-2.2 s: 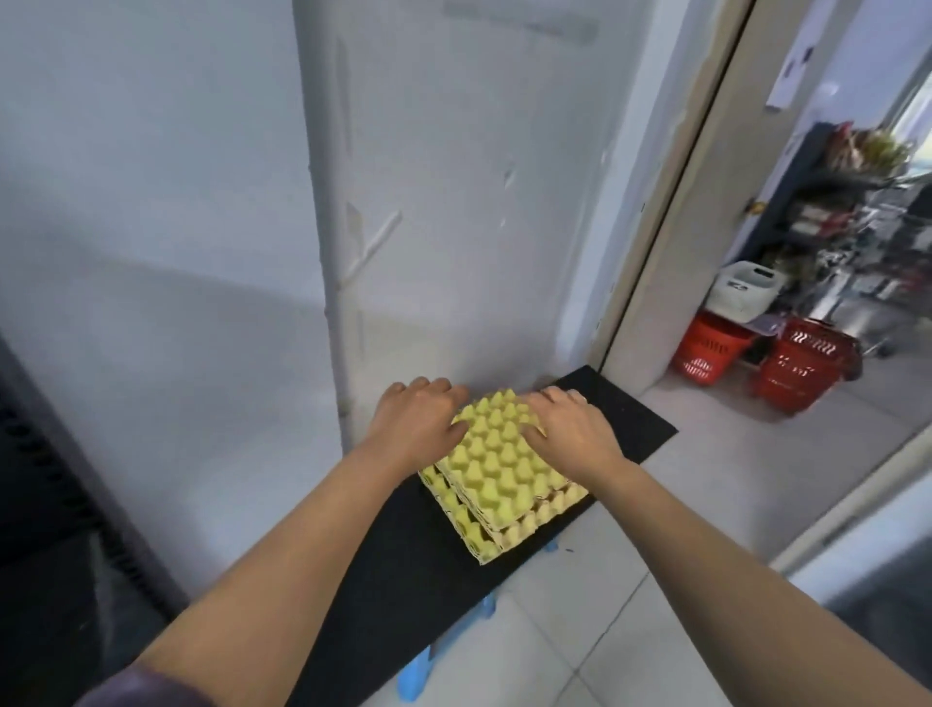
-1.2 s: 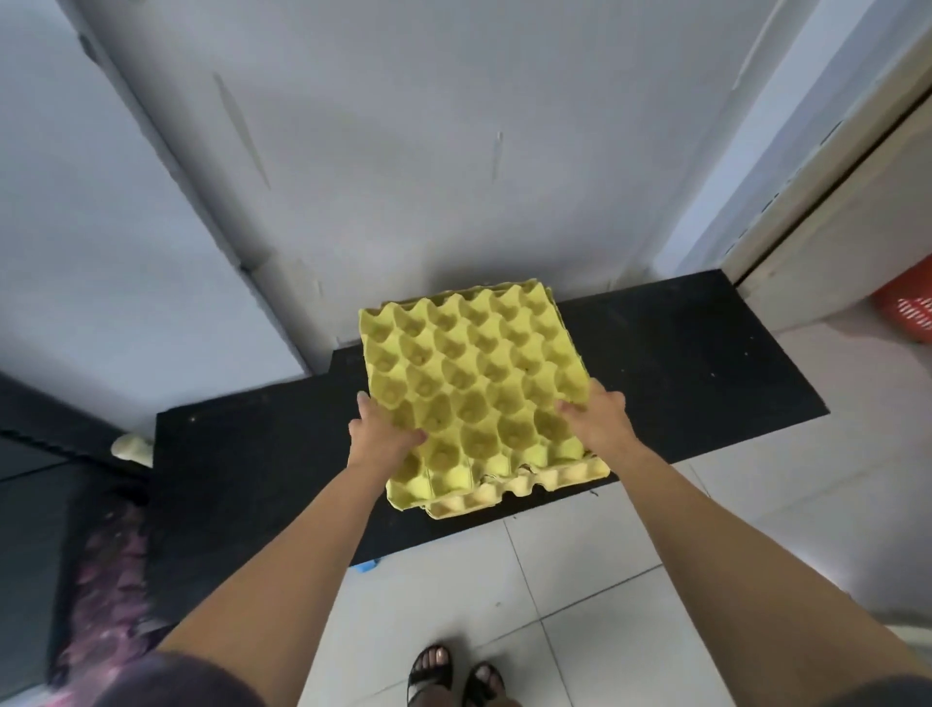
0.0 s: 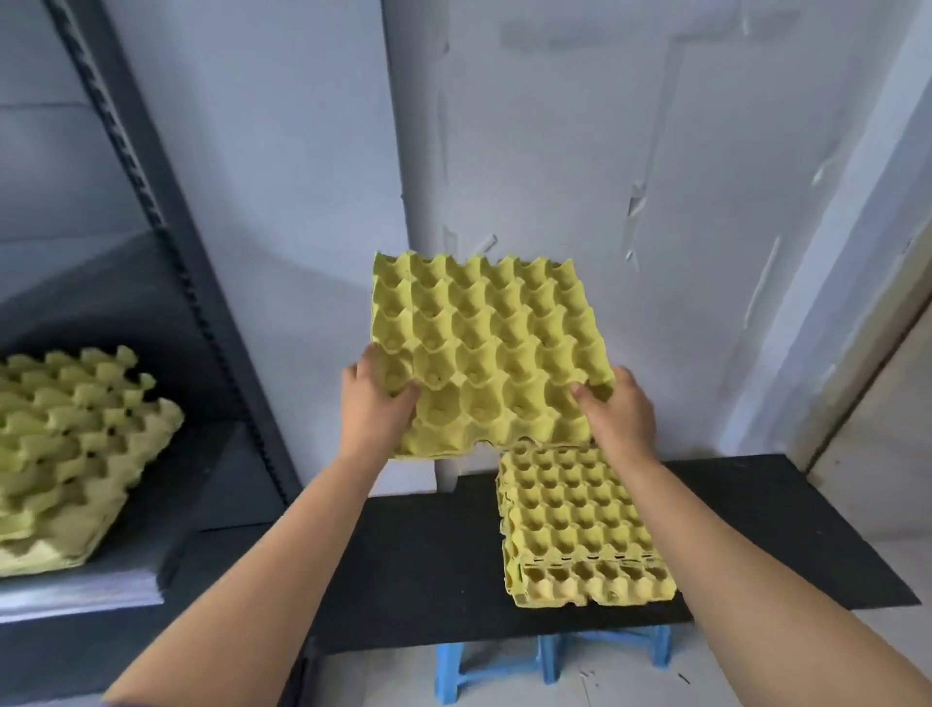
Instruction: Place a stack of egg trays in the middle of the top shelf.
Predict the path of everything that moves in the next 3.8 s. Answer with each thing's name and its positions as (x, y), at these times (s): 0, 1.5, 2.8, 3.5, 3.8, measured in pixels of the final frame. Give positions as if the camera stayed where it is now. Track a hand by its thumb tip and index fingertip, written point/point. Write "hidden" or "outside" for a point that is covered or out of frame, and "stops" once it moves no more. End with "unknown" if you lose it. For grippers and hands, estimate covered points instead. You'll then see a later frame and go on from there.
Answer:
thin stack of yellow egg trays: (488, 354) outside outside stops
left hand: (417, 377)/(383, 340) outside outside (427, 358)/(439, 344) (525, 401)/(534, 390)
right hand: (573, 382)/(601, 370) outside outside (518, 373)/(527, 352) (601, 426)/(608, 414)

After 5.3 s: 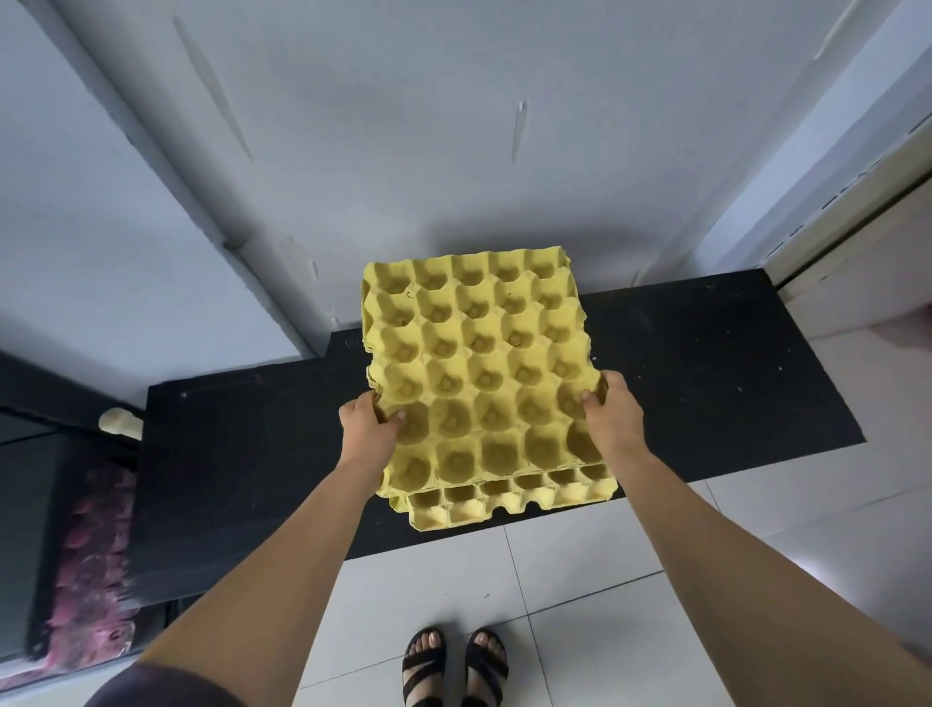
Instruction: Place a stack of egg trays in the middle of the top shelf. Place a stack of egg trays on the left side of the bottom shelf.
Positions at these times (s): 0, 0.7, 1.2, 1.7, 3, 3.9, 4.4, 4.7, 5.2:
stack of yellow egg trays: (481, 367) (450, 204) outside hidden hidden hidden hidden hidden hidden
left hand: (400, 409)/(385, 396) (283, 276)/(250, 236) unknown
right hand: (585, 390)/(596, 379) (637, 249)/(645, 242) (626, 120)/(660, 57) unknown

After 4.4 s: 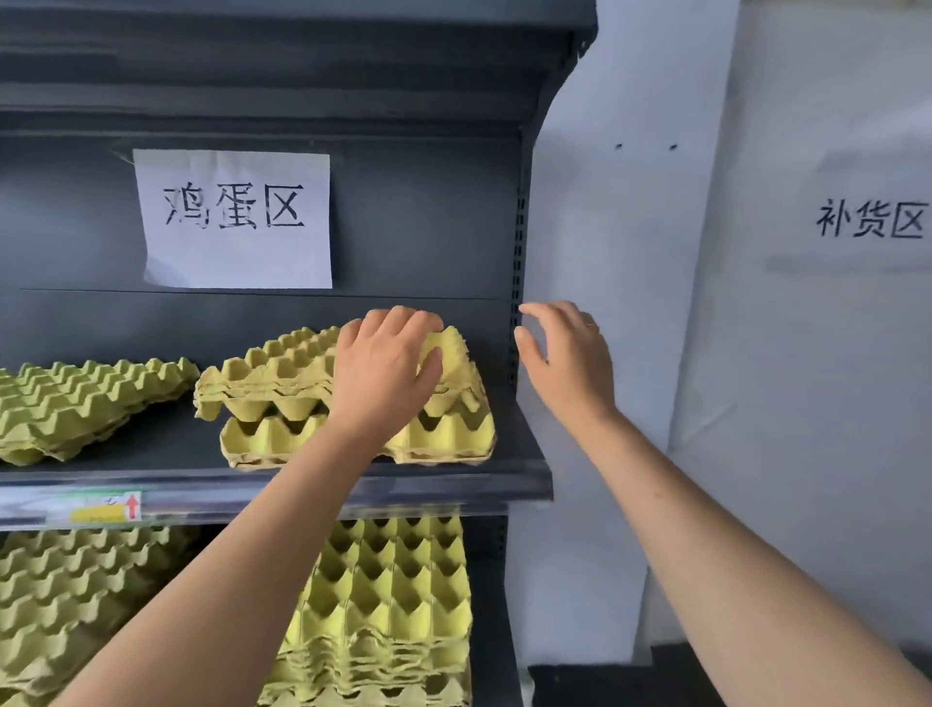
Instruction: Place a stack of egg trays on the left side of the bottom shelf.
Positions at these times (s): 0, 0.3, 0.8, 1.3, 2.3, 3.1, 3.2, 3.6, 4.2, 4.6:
thick stack of yellow egg trays: (853, 703) (853, 703) (853, 703) (853, 703) (852, 700) (854, 659) (860, 642) (859, 542) (877, 537) (772, 668)
left hand: (434, 347)/(431, 327) (663, 382)/(652, 368) (919, 560)/(892, 563) (906, 615)/(899, 611) outside (794, 675)/(784, 684) (798, 655)/(788, 662) (828, 570)/(767, 546) (841, 593)/(767, 567) outside
right hand: (522, 325)/(524, 309) (742, 376)/(730, 361) outside outside outside outside outside outside outside (832, 633)/(817, 639)

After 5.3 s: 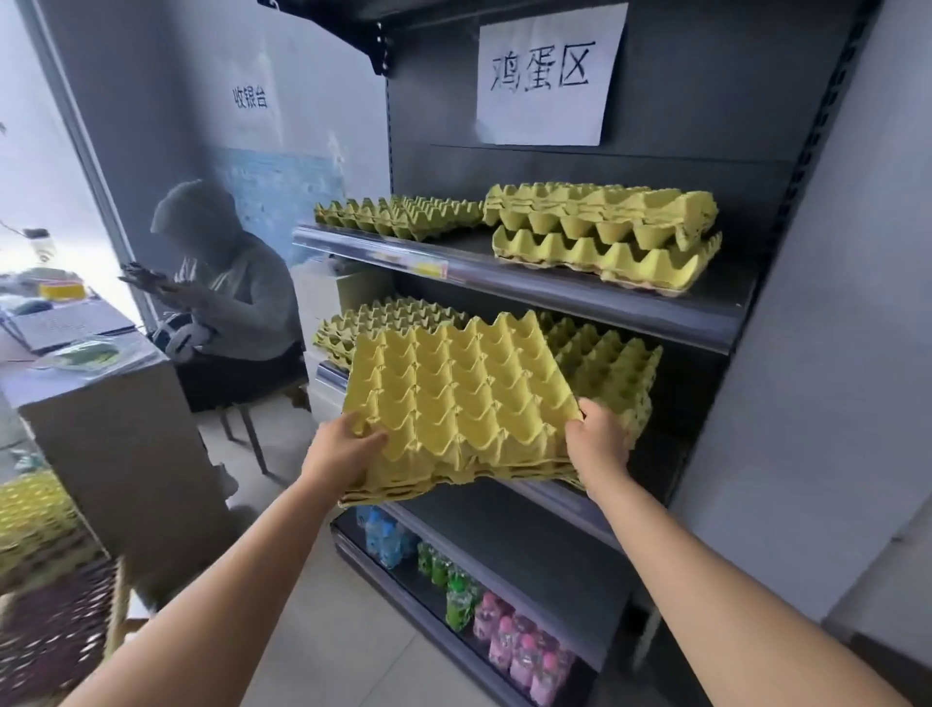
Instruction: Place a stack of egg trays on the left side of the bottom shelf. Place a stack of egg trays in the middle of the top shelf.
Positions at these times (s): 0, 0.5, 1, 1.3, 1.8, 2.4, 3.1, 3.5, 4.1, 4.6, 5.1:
thick stack of yellow egg trays: (456, 405) (375, 342) (375, 307) (374, 309) (372, 312) (376, 302) stops
left hand: (386, 433)/(367, 413) (319, 355)/(309, 351) (335, 314)/(330, 295) (341, 314)/(342, 297) (346, 315)/(345, 299) (396, 312)/(404, 302) (721, 475)/(726, 480) outside outside outside outside
right hand: (581, 423)/(574, 397) (462, 346)/(455, 336) (429, 332)/(437, 327) (414, 324)/(428, 322) (399, 316)/(420, 324) (419, 314)/(432, 316) (871, 577)/(887, 580) outside outside outside outside

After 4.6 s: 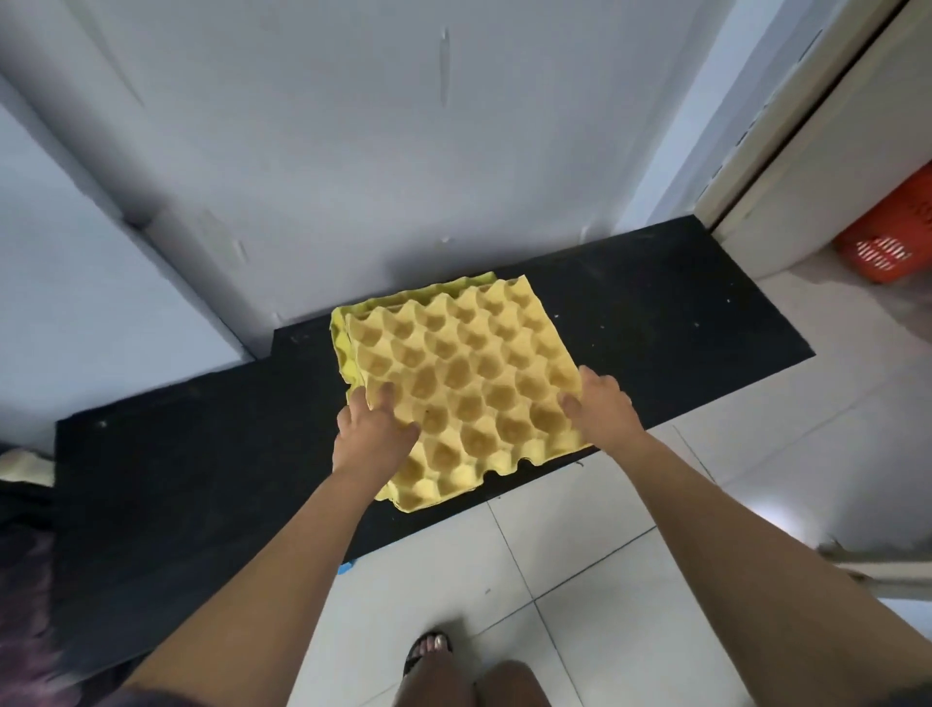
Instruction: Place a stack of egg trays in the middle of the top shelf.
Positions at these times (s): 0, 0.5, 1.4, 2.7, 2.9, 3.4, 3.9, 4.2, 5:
stack of tan egg trays: (466, 386) (472, 366) (174, 117) hidden hidden hidden hidden hidden hidden
left hand: (415, 421)/(389, 380) (433, 405)/(392, 369) unknown
right hand: (560, 393)/(580, 374) (568, 365)/(592, 356) outside unknown

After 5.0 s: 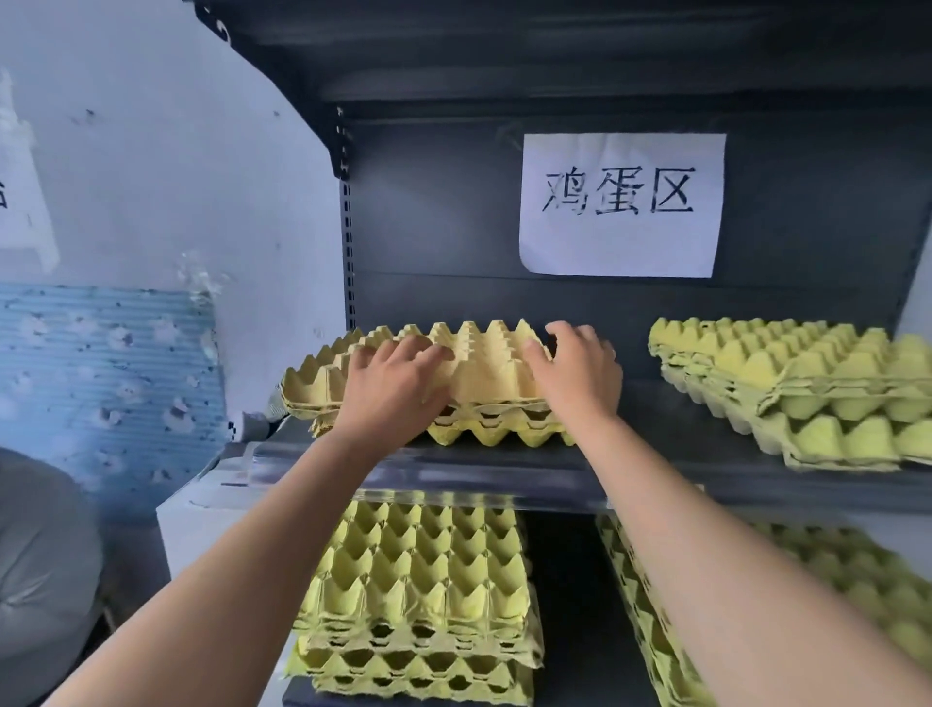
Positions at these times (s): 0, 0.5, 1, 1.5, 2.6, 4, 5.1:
stack of tan egg trays: (430, 375) (486, 385) hidden hidden hidden hidden hidden
left hand: (452, 382)/(450, 345) (745, 382)/(717, 373) outside outside outside outside outside
right hand: (533, 335)/(552, 330) (832, 373)/(821, 351) outside outside outside outside outside

